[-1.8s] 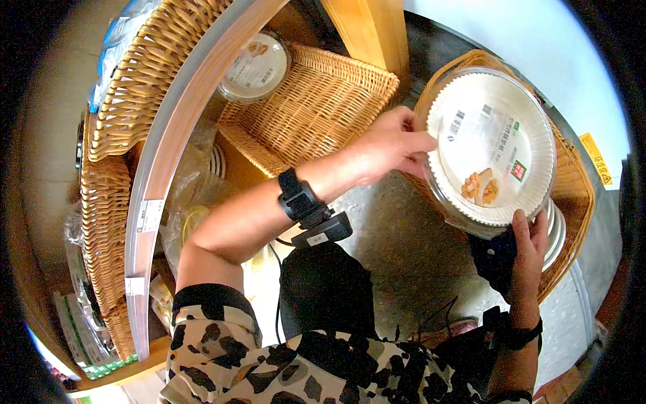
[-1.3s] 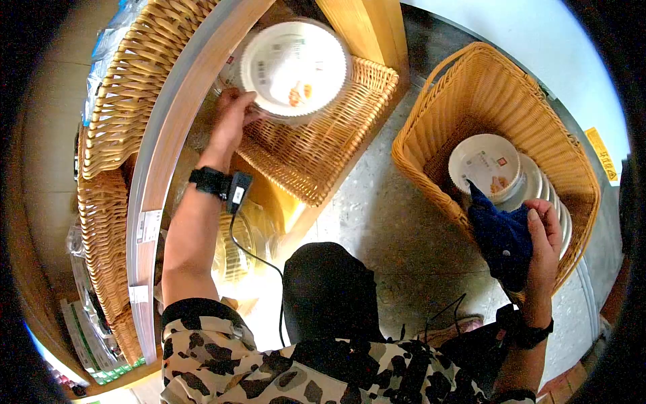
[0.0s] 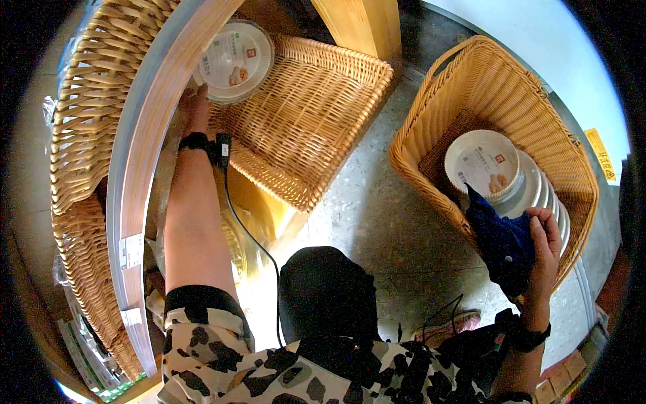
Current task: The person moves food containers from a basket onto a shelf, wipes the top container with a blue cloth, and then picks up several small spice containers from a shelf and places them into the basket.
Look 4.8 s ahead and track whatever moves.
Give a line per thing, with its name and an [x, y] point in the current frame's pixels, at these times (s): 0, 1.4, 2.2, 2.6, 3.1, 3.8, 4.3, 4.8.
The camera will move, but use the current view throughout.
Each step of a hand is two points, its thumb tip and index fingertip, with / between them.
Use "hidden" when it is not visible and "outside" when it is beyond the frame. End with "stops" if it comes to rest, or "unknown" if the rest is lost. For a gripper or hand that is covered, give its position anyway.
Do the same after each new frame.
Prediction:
blue cloth: [503, 242] [530, 252] [580, 249] [576, 261] [549, 282] [511, 272] [491, 273] [496, 267]
clear tub of white paper liners: [481, 164] [481, 164] [488, 164] [498, 168] [531, 158] [509, 146] [393, 99] [235, 53]
left hand: [205, 85]/[202, 92] [548, 230]/[538, 202] [491, 225]/[495, 224] [507, 208]/[506, 199] [549, 253]/[569, 250] [462, 163]/[443, 141] [324, 127]/[327, 123] [207, 87]/[201, 82]
right hand: [535, 218]/[529, 213] [554, 244]/[558, 202] [604, 250]/[604, 221] [601, 256]/[599, 230] [598, 224]/[566, 208] [552, 217]/[528, 201] [521, 228]/[515, 205] [525, 226]/[518, 205]

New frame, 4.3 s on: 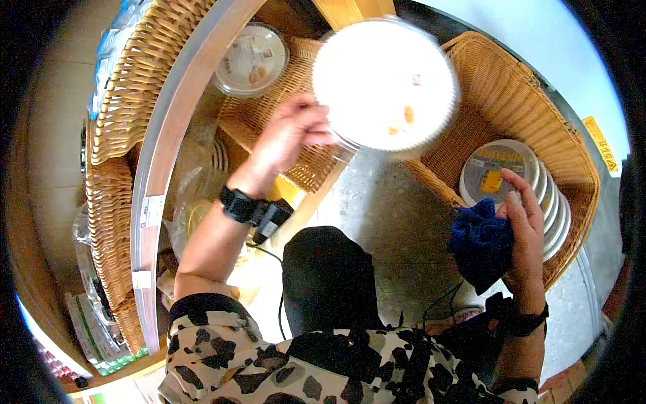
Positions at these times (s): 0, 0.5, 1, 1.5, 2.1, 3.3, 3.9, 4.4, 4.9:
clear tub of white paper liners: [251, 60] hidden hidden hidden hidden [257, 60] [269, 64] stops
clear tub of white paper liners: [384, 86] [253, 52] [253, 59] [257, 58] [264, 58] [307, 85] [307, 85] [307, 85] [313, 88]
left hand: [324, 108]/[328, 106] [229, 81]/[223, 77] [234, 82]/[221, 87] [247, 84]/[234, 88] [266, 85]/[250, 85] [252, 86]/[246, 86] [260, 84]/[253, 86] [263, 88]/[260, 90] [292, 109]/[293, 108]
right hand: [507, 195]/[501, 176] [513, 196]/[506, 179] [510, 195]/[503, 184] [509, 194]/[503, 187] [508, 194]/[500, 190] [502, 190]/[495, 185] stops

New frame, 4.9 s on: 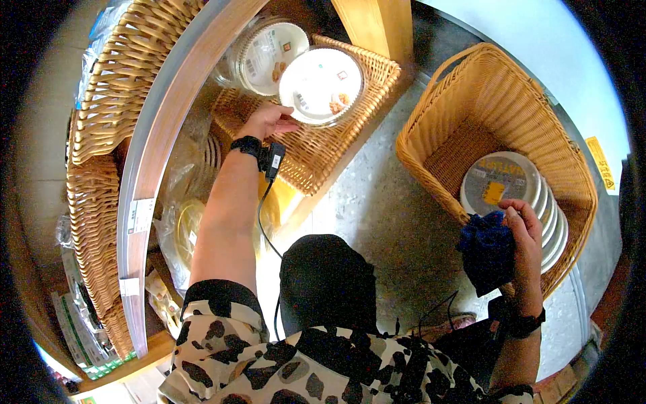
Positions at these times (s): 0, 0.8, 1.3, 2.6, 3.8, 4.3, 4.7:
blue cloth: [488, 250] [486, 251] [486, 249] [477, 251] [467, 257] [469, 259] [522, 253]
clear tub of white paper liners: [321, 86] [271, 49] [275, 59] [279, 60] [273, 60] stops
left hand: [293, 106]/[294, 106] [249, 75]/[240, 78] [251, 82]/[250, 92] [254, 89]/[255, 87] [268, 83]/[267, 85] [267, 90]/[266, 89] [268, 86]/[275, 87]
right hand: [509, 209]/[501, 205] [508, 210]/[500, 206] [508, 209]/[500, 206] [482, 231]/[485, 221] [478, 226]/[478, 219] [480, 226]/[480, 220] [557, 211]/[546, 206]

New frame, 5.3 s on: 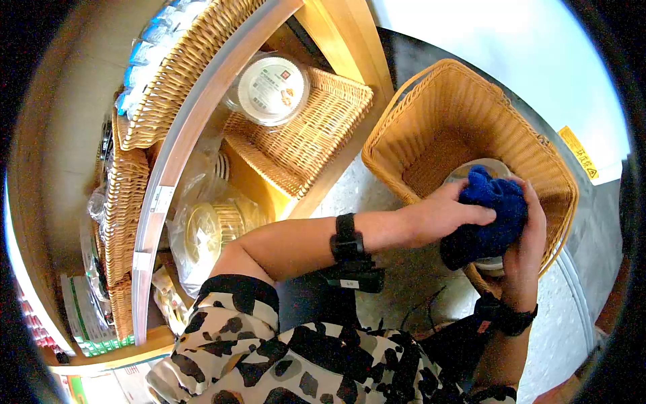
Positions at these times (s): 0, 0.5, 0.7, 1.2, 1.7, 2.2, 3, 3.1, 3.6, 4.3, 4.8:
blue cloth: [487, 217] [451, 156] [438, 153] [432, 148] [432, 156] [429, 161] [431, 161] [431, 161] [428, 158] [438, 205] [439, 225]
pack of white plates with grey and yellow label: [482, 168] [482, 168] [482, 168] [482, 187] [472, 186] [469, 190] [474, 184] [474, 181] [518, 138] [471, 128] [471, 154]
left hand: [496, 217]/[498, 199] [440, 131]/[456, 130] [425, 130]/[436, 130] [421, 126]/[430, 126] [426, 135]/[442, 140] [428, 137]/[443, 141] [430, 139]/[444, 146] [429, 139]/[443, 145] [429, 136]/[426, 130] [438, 148]/[451, 148] [444, 158]/[451, 144]
right hand: [528, 184]/[511, 175] [554, 186]/[552, 181] [530, 199]/[539, 196] [510, 199]/[520, 183] [487, 208]/[497, 197] [490, 203]/[496, 199] [496, 189]/[501, 190] [500, 185]/[506, 186] [563, 180]/[574, 167] [529, 176]/[514, 162] [492, 208]/[496, 190]

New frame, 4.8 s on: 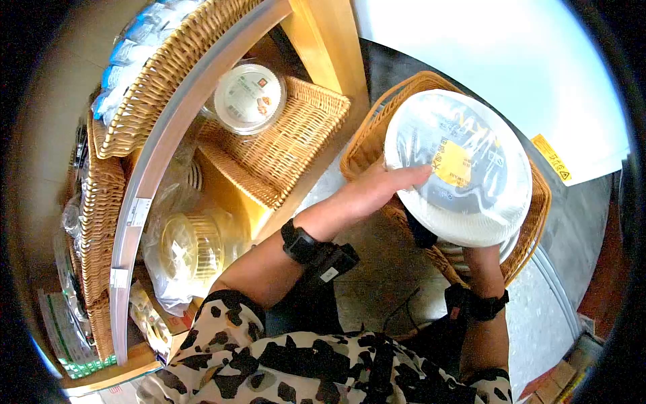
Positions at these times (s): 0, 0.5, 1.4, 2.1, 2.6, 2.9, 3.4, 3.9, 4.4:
blue cloth: [421, 232] [457, 188] [465, 190] [471, 189] [437, 196] [426, 205] [420, 198] [415, 194] [411, 190]
pack of white plates with grey and yellow label: [457, 168] [324, 115] [313, 118] [330, 134] [321, 136] stops
pack of white plates with grey and yellow label: [459, 231] [459, 231] [459, 231] [459, 231] [459, 231] [459, 231] [459, 231] [454, 207] [492, 162]
left hand: [430, 171]/[434, 157] [287, 118]/[290, 106] [292, 140]/[289, 114] [319, 177]/[321, 131] [426, 196]/[414, 159] [426, 182]/[428, 175] [419, 175]/[423, 171] [415, 169]/[422, 167] [411, 169]/[412, 161]
right hand: [470, 214]/[473, 197] [477, 200]/[483, 168] [484, 204]/[490, 172] [491, 200]/[496, 171] [453, 211]/[459, 172] [473, 203]/[473, 188] [486, 229]/[477, 212] [481, 222]/[475, 215] [522, 179]/[520, 178]

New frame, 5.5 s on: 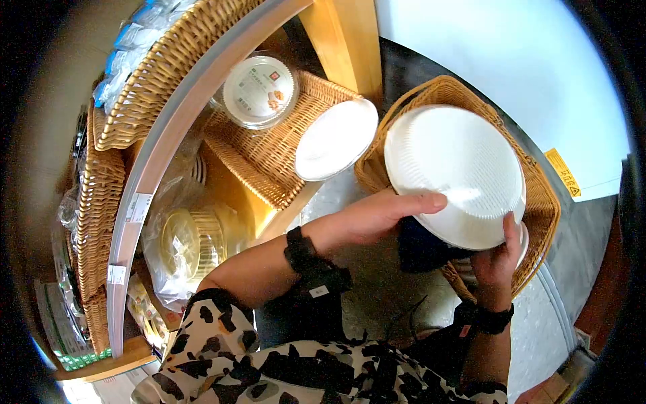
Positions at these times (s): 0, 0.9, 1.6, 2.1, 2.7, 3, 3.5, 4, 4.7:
blue cloth: [426, 248] [433, 264] [456, 254] [452, 252] [453, 252] [452, 253] [452, 255] [454, 255] [469, 250]
pack of white plates with grey and yellow label: [336, 139] [336, 139] hidden hidden [292, 114] [293, 114] [295, 119] [296, 119] [411, 144]
pack of white plates with grey and yellow label: [454, 177] [440, 168] [337, 135] [334, 134] [260, 79] [260, 78] [260, 77] [265, 80] [391, 110]
left hand: [441, 196]/[452, 201] [399, 166]/[428, 143] [318, 160]/[311, 128] [323, 179]/[317, 133] [260, 115]/[254, 110] [258, 106]/[242, 105] [257, 98]/[233, 104] [266, 109]/[238, 94] [453, 279]/[466, 231]
right hand: [517, 212]/[491, 191] [514, 208]/[484, 192] [500, 205]/[486, 190] [492, 202]/[478, 189] [491, 202]/[478, 191] [492, 202]/[479, 191] [493, 203]/[481, 195] [494, 204]/[482, 196] [499, 216]/[490, 202]

